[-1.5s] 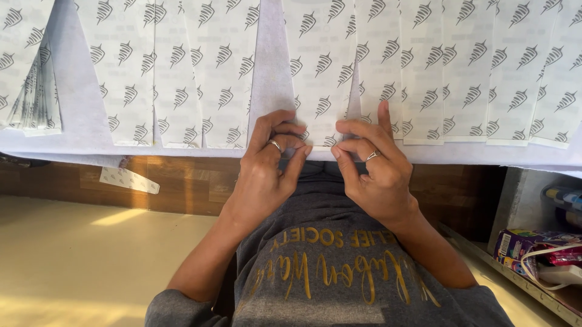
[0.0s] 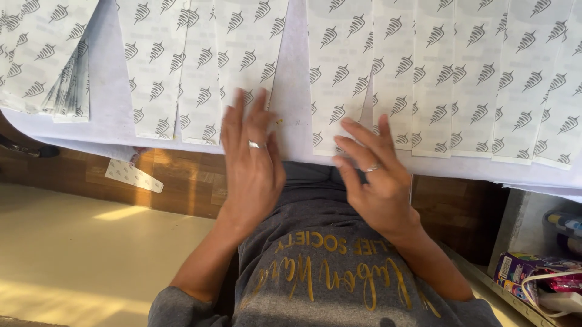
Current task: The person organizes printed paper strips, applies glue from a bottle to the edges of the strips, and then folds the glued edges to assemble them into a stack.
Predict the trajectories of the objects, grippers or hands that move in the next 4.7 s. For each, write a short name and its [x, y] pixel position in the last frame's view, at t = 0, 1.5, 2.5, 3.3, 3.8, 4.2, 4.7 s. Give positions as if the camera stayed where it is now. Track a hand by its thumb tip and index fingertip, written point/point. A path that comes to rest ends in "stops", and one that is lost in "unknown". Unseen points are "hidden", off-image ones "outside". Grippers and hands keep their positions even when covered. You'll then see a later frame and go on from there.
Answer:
printed paper strip: [199, 74] [199, 74] [199, 74] [243, 60] [282, 71] [288, 80] [285, 79]
printed paper strip: [249, 67] [313, 78] [313, 78] [317, 63] [329, 70] stops
printed paper strip: [340, 73] [365, 71] stops
left hand: [275, 133]/[280, 118] [296, 146]/[290, 150] [295, 142]/[280, 127] [296, 124]/[271, 93] [279, 156]/[276, 132] [268, 158]/[271, 156] [269, 149]/[268, 148]
right hand: [338, 153]/[336, 139] [320, 148]/[326, 153] [326, 145]/[327, 137] [315, 156]/[313, 130] [299, 155]/[300, 134] [299, 156]/[299, 150] [299, 146]/[301, 151]

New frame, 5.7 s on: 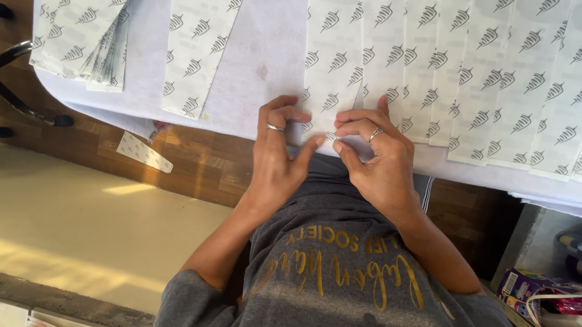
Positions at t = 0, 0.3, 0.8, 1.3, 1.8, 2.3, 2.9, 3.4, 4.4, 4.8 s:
printed paper strip: [197, 55] [197, 55] [211, 36] [299, 53] [301, 65] [301, 67] [300, 68] [302, 59] [287, 36] [287, 36]
printed paper strip: [332, 69] [332, 62] [332, 54] [357, 48] stops
left hand: [321, 136]/[300, 116] [305, 131]/[294, 119] [259, 96]/[231, 70] [301, 145]/[290, 103] [279, 142]/[278, 140] [280, 132]/[275, 136] [271, 129]/[264, 118] [278, 126]/[258, 113] outside outside
right hand: [336, 137]/[338, 135] [319, 136]/[337, 137] [326, 144]/[318, 124] [324, 138]/[325, 118] [303, 147]/[305, 141] [303, 135]/[310, 141] [305, 135]/[305, 129] [301, 132]/[305, 126] outside outside

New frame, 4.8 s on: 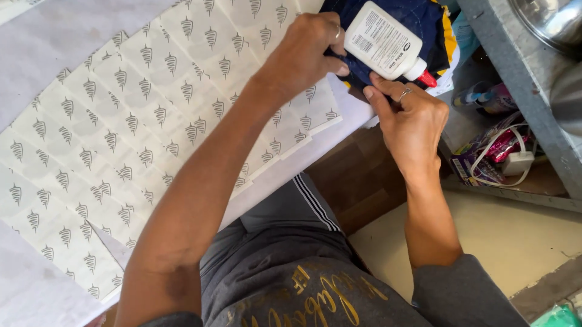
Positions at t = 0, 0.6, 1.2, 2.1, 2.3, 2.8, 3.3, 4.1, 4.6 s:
printed paper strip: [56, 229] [56, 229] [56, 229] [80, 196] hidden hidden hidden hidden hidden
stack of printed paper strips: [191, 107] [191, 107] [191, 107] [162, 132] [162, 129] [159, 137] [158, 139] [136, 190] [164, 160]
dark blue layered cloth pad: [389, 41] [385, 37] [377, 36] [382, 38] stops
left hand: [345, 73]/[339, 60] [337, 53]/[342, 49] [307, 40]/[323, 51] [115, 179]/[27, 182] [121, 161]/[49, 160] [58, 173]/[81, 158] [102, 205]/[127, 174] [88, 235]/[41, 218] [84, 217]/[24, 200]
right hand: [369, 90]/[376, 76] [386, 92]/[386, 89] [385, 96]/[383, 97] [222, 193]/[214, 138] [212, 184]/[214, 124] [167, 163]/[180, 112] [157, 152]/[179, 110] [160, 164]/[145, 165] [215, 153]/[211, 110]

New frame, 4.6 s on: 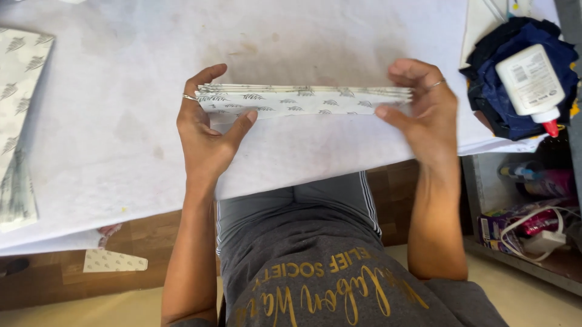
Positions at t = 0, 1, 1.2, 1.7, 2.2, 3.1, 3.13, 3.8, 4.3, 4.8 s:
stack of printed paper strips: [305, 98] [303, 105] [303, 105] [300, 105] [297, 106] [298, 104] [296, 104] [293, 128] [282, 177] [265, 194]
left hand: [254, 110]/[223, 72] [265, 110]/[238, 77] [266, 109]/[239, 79] [265, 110]/[239, 79] [262, 110]/[235, 81] [262, 110]/[237, 83] [262, 110]/[237, 83] [254, 128]/[226, 102] [400, 223]/[376, 270] [388, 267]/[358, 276]
right hand: [374, 107]/[395, 70] [415, 99]/[420, 95] [416, 97]/[420, 98] [411, 92]/[420, 86] [407, 93]/[412, 88] [426, 94]/[421, 69] [421, 100]/[426, 65] [402, 120]/[410, 111] [405, 235]/[441, 232] [423, 244]/[429, 232]

